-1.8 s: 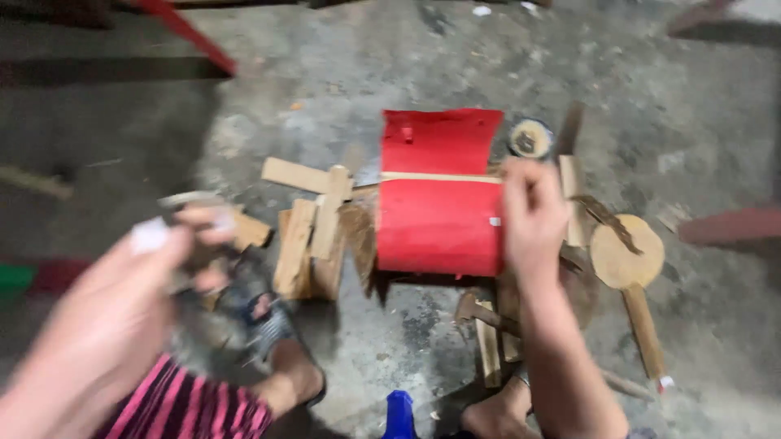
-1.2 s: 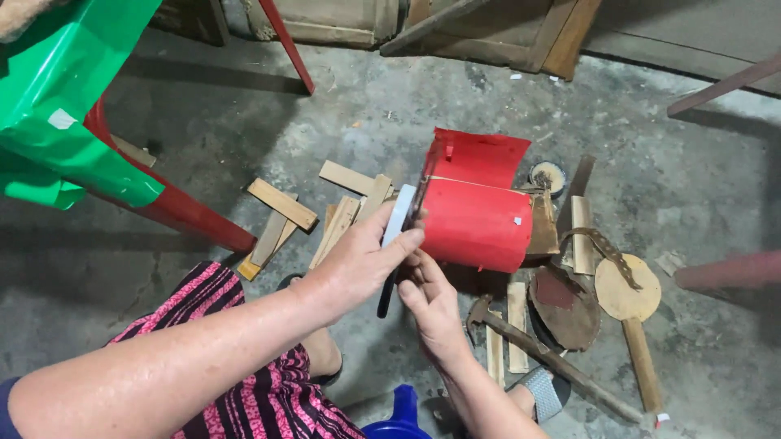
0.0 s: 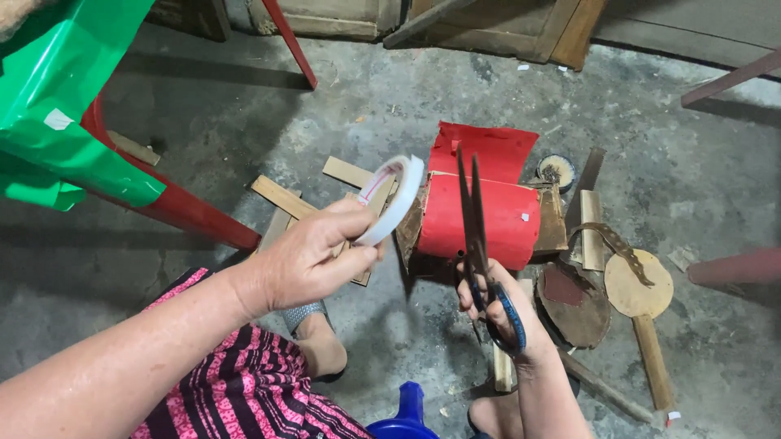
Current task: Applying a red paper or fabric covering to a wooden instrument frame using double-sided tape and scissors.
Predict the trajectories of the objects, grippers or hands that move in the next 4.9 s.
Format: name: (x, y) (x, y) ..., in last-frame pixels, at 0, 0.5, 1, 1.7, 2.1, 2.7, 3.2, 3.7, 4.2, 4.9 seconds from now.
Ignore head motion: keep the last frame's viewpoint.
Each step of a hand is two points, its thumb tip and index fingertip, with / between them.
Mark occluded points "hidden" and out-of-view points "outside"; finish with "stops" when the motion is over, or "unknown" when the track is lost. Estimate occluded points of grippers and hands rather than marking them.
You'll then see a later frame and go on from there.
roll of white double-sided tape: (389, 201) (382, 212) (379, 213) (382, 222) (383, 222) (381, 224) (376, 224) (358, 220) (349, 225) (351, 221)
black-handled scissors: (478, 256) (463, 275) (465, 285) (459, 281) (455, 283) (451, 286) (450, 285) (445, 287) (432, 290) (435, 291)
left hand: (378, 250)/(376, 263) (368, 251)/(345, 270) (368, 249)/(337, 262) (373, 256)/(346, 269) (373, 256)/(349, 271) (371, 256)/(345, 270) (366, 252)/(342, 270) (354, 241)/(323, 264) (349, 245)/(319, 263) (348, 245)/(327, 260)
right hand: (495, 312)/(459, 265) (481, 319)/(455, 283) (477, 332)/(458, 283) (476, 329)/(452, 294) (468, 329)/(436, 296) (463, 334)/(436, 299) (451, 332)/(439, 296) (446, 333)/(434, 302) (460, 339)/(410, 313) (446, 345)/(421, 304)

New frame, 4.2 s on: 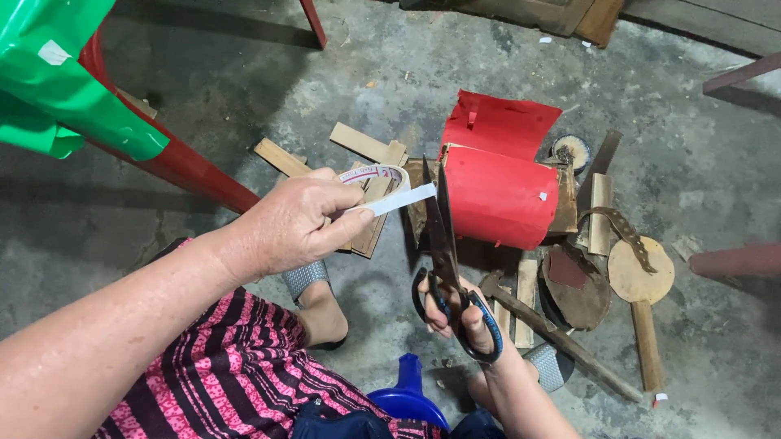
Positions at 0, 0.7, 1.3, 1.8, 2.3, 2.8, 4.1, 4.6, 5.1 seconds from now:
roll of white double-sided tape: (370, 191) (370, 187) (357, 200) (352, 196) (341, 192) (347, 220) (347, 212) (348, 212) hidden
black-handled scissors: (447, 265) (449, 266) (439, 256) (442, 256) (436, 258) (429, 267) (428, 272) (432, 274) (431, 267)
left hand: (369, 213)/(335, 230) (367, 213)/(343, 227) (347, 202)/(334, 229) (342, 204)/(334, 234) (349, 211)/(348, 177) (376, 215)/(383, 207) (365, 205)/(362, 225) stops
right hand: (475, 315)/(421, 287) (460, 321)/(432, 279) (428, 308)/(450, 255) (433, 307)/(450, 255) (464, 306)/(419, 270) (445, 316)/(419, 280) (442, 318)/(417, 293) (428, 317)/(427, 287) (414, 314)/(452, 277)

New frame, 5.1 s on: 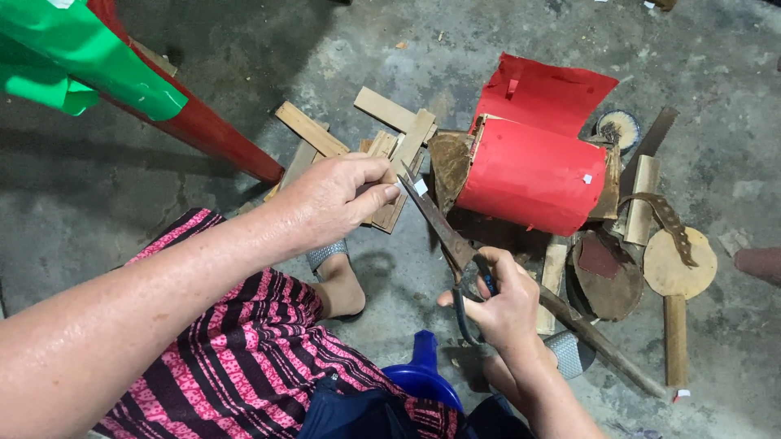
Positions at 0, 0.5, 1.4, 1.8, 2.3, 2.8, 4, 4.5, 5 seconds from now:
roll of white double-sided tape: hidden hidden (313, 147) (334, 147) (311, 178) (328, 183) (348, 179) stops
black-handled scissors: (456, 250) (457, 249) (492, 240) (503, 241) (471, 251) (467, 260) (690, 144) (633, 120) (609, 119)
small cut piece of white tape: (420, 187) (419, 188) (448, 186) (469, 198) (437, 215) (434, 221) (569, 148) (534, 142) (521, 145)
left hand: (391, 187)/(389, 202) (392, 185)/(390, 200) (325, 145)/(336, 148) (333, 160)/(347, 120) (322, 189)/(323, 142) (343, 201)/(333, 155) (593, 92)/(602, 94) (522, 114)/(517, 102) (522, 127)/(523, 110)
right hand: (436, 298)/(478, 262) (436, 294)/(477, 263) (477, 279)/(524, 248) (492, 290)/(540, 257) (486, 293)/(504, 263) (476, 301)/(500, 274) (665, 228)/(737, 160) (622, 189)/(672, 136) (606, 191)/(649, 135)

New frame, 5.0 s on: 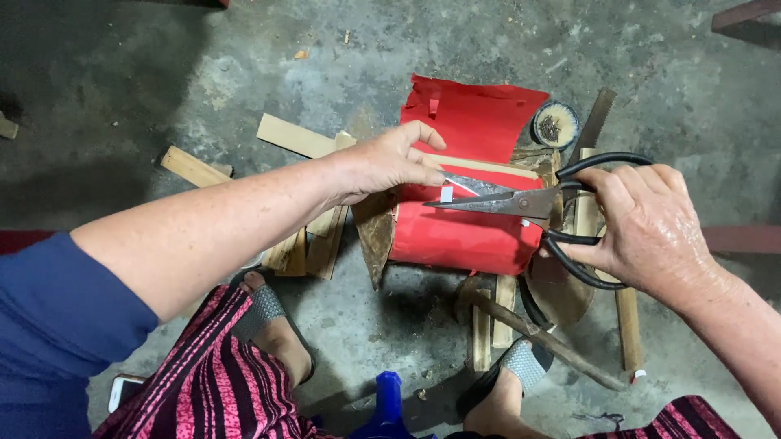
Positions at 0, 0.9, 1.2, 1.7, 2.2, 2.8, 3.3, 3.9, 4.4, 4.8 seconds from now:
black-handled scissors: (535, 204) (539, 205) (564, 204) (672, 269) (585, 335) (522, 350) (504, 348) stops
small cut piece of white tape: (447, 194) (444, 195) (433, 182) (437, 169) (435, 170) (436, 171) (432, 173) (430, 174) stops
left hand: (442, 181)/(442, 153) (439, 191)/(444, 160) (427, 180)/(432, 157) (430, 166)/(428, 151) (424, 167)/(425, 154) (426, 168)/(432, 160) (419, 166)/(428, 159) (420, 166)/(429, 160) (414, 165)/(428, 154) (417, 163)/(430, 146)
right hand: (545, 244)/(585, 179) (549, 248)/(586, 183) (574, 253)/(619, 185) (662, 315)/(711, 266) (586, 365)/(605, 342) (521, 375)/(541, 353) (508, 374)/(528, 351) (627, 296)/(630, 278) (472, 195)/(455, 177) (460, 198)/(435, 178)

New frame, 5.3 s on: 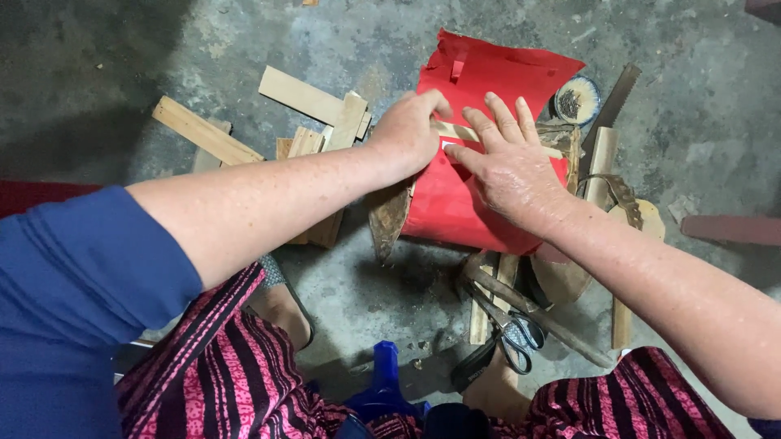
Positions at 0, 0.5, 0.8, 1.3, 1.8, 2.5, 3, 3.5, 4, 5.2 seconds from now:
left hand: (427, 132)/(448, 120) (429, 153)/(432, 155) (435, 147)/(443, 147) (434, 152)/(444, 150) (432, 150)/(449, 134) (435, 148)/(444, 150) (438, 143)/(456, 141) (437, 141)/(446, 148) (427, 157)/(431, 151) (434, 156)/(440, 147)
right hand: (479, 175)/(453, 150) (495, 159)/(480, 137) (488, 177)/(485, 144) (488, 181)/(487, 145) (485, 180)/(473, 142) (486, 180)/(473, 141) (490, 176)/(474, 137) (486, 175)/(472, 135) (482, 179)/(464, 141) (486, 161)/(469, 135)

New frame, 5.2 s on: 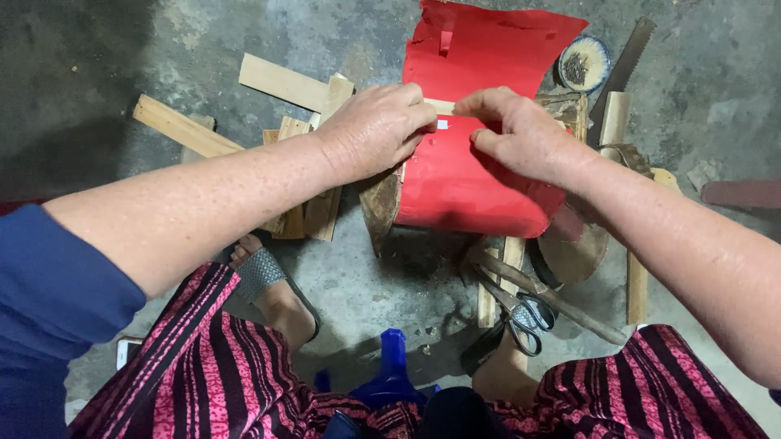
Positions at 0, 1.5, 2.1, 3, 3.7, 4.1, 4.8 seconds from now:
left hand: (419, 139)/(424, 129) (405, 151)/(428, 129) (409, 152)/(434, 129) (411, 152)/(449, 124) (434, 122)/(431, 128) (431, 131)/(437, 123) (423, 124)/(430, 126)
right hand: (475, 140)/(456, 113) (468, 156)/(462, 120) stops

